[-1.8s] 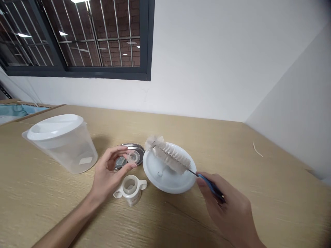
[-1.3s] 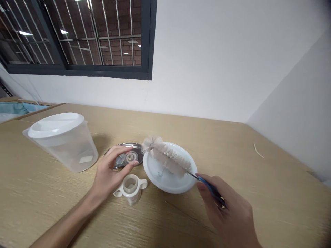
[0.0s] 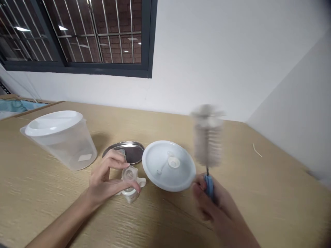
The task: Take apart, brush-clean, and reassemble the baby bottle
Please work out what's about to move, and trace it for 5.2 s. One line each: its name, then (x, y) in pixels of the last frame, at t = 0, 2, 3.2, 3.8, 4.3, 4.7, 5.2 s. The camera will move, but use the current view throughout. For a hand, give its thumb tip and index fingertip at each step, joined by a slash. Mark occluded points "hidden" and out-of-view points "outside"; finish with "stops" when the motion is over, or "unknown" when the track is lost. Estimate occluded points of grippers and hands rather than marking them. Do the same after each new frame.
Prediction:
bottle brush with blue handle: (207, 157) (206, 170) (189, 163) (177, 169) (172, 169) (167, 170) (200, 154)
clear silicone nipple: (129, 175) (142, 203) (128, 159) (132, 153) (134, 153) (131, 152) (124, 151)
left hand: (138, 184)/(128, 168) (130, 191)/(127, 198) (132, 162)/(128, 148) (132, 158)/(125, 151) (135, 160)/(128, 152) (129, 149)/(131, 152) (129, 148)/(125, 144)
right hand: (193, 181)/(200, 193) (186, 237)/(195, 220) (192, 182)/(195, 203) (188, 189)/(186, 194) (185, 186)/(185, 189) (183, 189)/(181, 189) (210, 174)/(205, 174)

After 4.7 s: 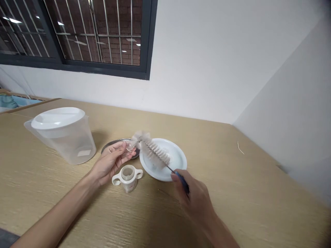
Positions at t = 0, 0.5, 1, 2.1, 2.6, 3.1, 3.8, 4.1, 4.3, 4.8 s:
bottle brush with blue handle: (162, 162) (191, 148) (193, 147) (201, 153) (209, 152) (210, 149) (179, 157) (175, 159) (180, 157) (175, 160)
clear silicone nipple: (131, 145) (124, 146) (127, 148) hidden hidden hidden hidden hidden hidden hidden
white screw ring: (168, 157) (168, 157) (168, 157) (168, 157) (171, 158) (174, 150) (141, 147) (138, 146) stops
left hand: (129, 142)/(131, 146) (129, 144)/(125, 140) (131, 149)/(127, 145) (176, 152)/(163, 150) (168, 165)/(178, 160) (177, 159)/(179, 145) (140, 155)/(135, 136) (136, 152)/(134, 137) (137, 151)/(136, 138) (138, 152)/(136, 140)
right hand: (175, 176)/(173, 177) (198, 163)/(194, 166) (200, 162)/(197, 166) (205, 161)/(204, 166) (212, 159)/(209, 165) (214, 157)/(212, 165) (189, 169)/(185, 172) (184, 171)/(182, 173) (188, 170)/(184, 174) (184, 172)/(180, 176)

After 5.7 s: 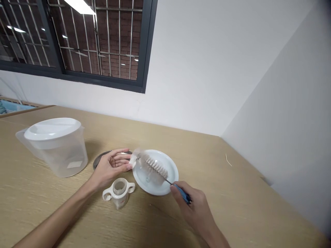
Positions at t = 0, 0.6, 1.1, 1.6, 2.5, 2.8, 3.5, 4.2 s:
bottle brush with blue handle: (162, 176) (170, 171) (170, 171) (166, 174) (168, 173) (171, 170) (165, 171) (166, 173)
white screw ring: (133, 161) (133, 161) (133, 161) (130, 157) (131, 158) (129, 158) stops
left hand: (132, 165)/(128, 151) (130, 160)/(130, 151) (131, 163)/(132, 151) (127, 158)/(128, 151) (125, 157)/(131, 149) (124, 155)/(132, 149) (125, 156)/(132, 152) (124, 155)/(125, 159)
right hand: (174, 187)/(171, 190) (178, 184)/(177, 186) (177, 184)/(175, 186) (174, 187)/(171, 189) (176, 186)/(174, 188) (178, 183)/(176, 185) (174, 185)/(173, 186) (175, 186)/(172, 188)

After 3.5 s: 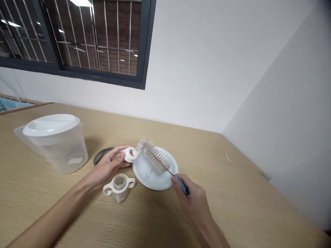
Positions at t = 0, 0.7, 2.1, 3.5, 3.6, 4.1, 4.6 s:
bottle brush with blue handle: (165, 167) (166, 169) (160, 172) (172, 164) (164, 170) (161, 168) (160, 170)
left hand: (125, 152)/(132, 148) (124, 152)/(125, 155) (128, 158)/(134, 150) (131, 161)/(130, 148) (132, 162)/(131, 149) (133, 162)/(130, 150) (131, 163)/(129, 150)
right hand: (174, 180)/(173, 182) (175, 182)/(172, 184) (172, 184)/(170, 183) (180, 177)/(177, 177) (175, 181)/(173, 181) (173, 181)/(173, 180) (176, 181)/(174, 178)

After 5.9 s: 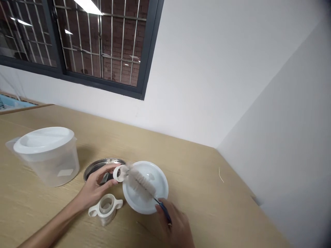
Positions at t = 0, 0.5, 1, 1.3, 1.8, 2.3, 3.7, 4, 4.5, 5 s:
bottle brush with blue handle: (149, 193) (153, 190) (157, 187) (159, 186) (150, 183) (148, 182) (181, 179) (187, 178) stops
white screw ring: (120, 174) (121, 173) (119, 169) (115, 166) (115, 170) (115, 171) (114, 166) (114, 165) (118, 168) (118, 170)
left hand: (117, 179)/(119, 166) (117, 182)/(121, 168) (115, 176)/(117, 166) (114, 172)/(116, 162) (114, 175)/(118, 164) (114, 173)/(120, 164) (116, 172)/(116, 161) (115, 170)/(114, 160) (118, 170)/(119, 164) (117, 171)/(119, 167)

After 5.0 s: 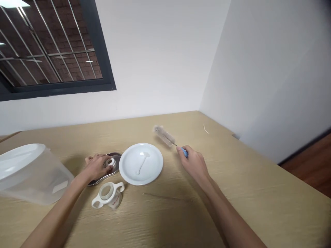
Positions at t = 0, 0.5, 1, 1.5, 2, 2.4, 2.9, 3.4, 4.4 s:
bottle brush with blue handle: (173, 143) (172, 155) (175, 161) stops
clear bottle straw with round top: (142, 163) (142, 163) (142, 163) (141, 163) (137, 156) (122, 154) (105, 161) (98, 165) (97, 165)
thin wire straw brush: (166, 197) (166, 197) (166, 197) (166, 197) (170, 191) (202, 189) (140, 136) (114, 158) (86, 157)
left hand: (111, 165)/(112, 160) (141, 153)/(136, 150) (153, 154)/(145, 154) (150, 155)/(146, 148) (138, 150)/(131, 142) (122, 155)/(114, 144) (105, 165)/(98, 154) (97, 171)/(91, 160) (95, 171)/(91, 159)
right hand: (179, 148)/(180, 153) (175, 158)/(178, 161) (191, 200)/(190, 203) (191, 197)/(191, 203) (193, 200)/(190, 206) (216, 197)/(217, 204) (154, 137)/(161, 140) (133, 153)/(138, 158) (78, 147)/(80, 152)

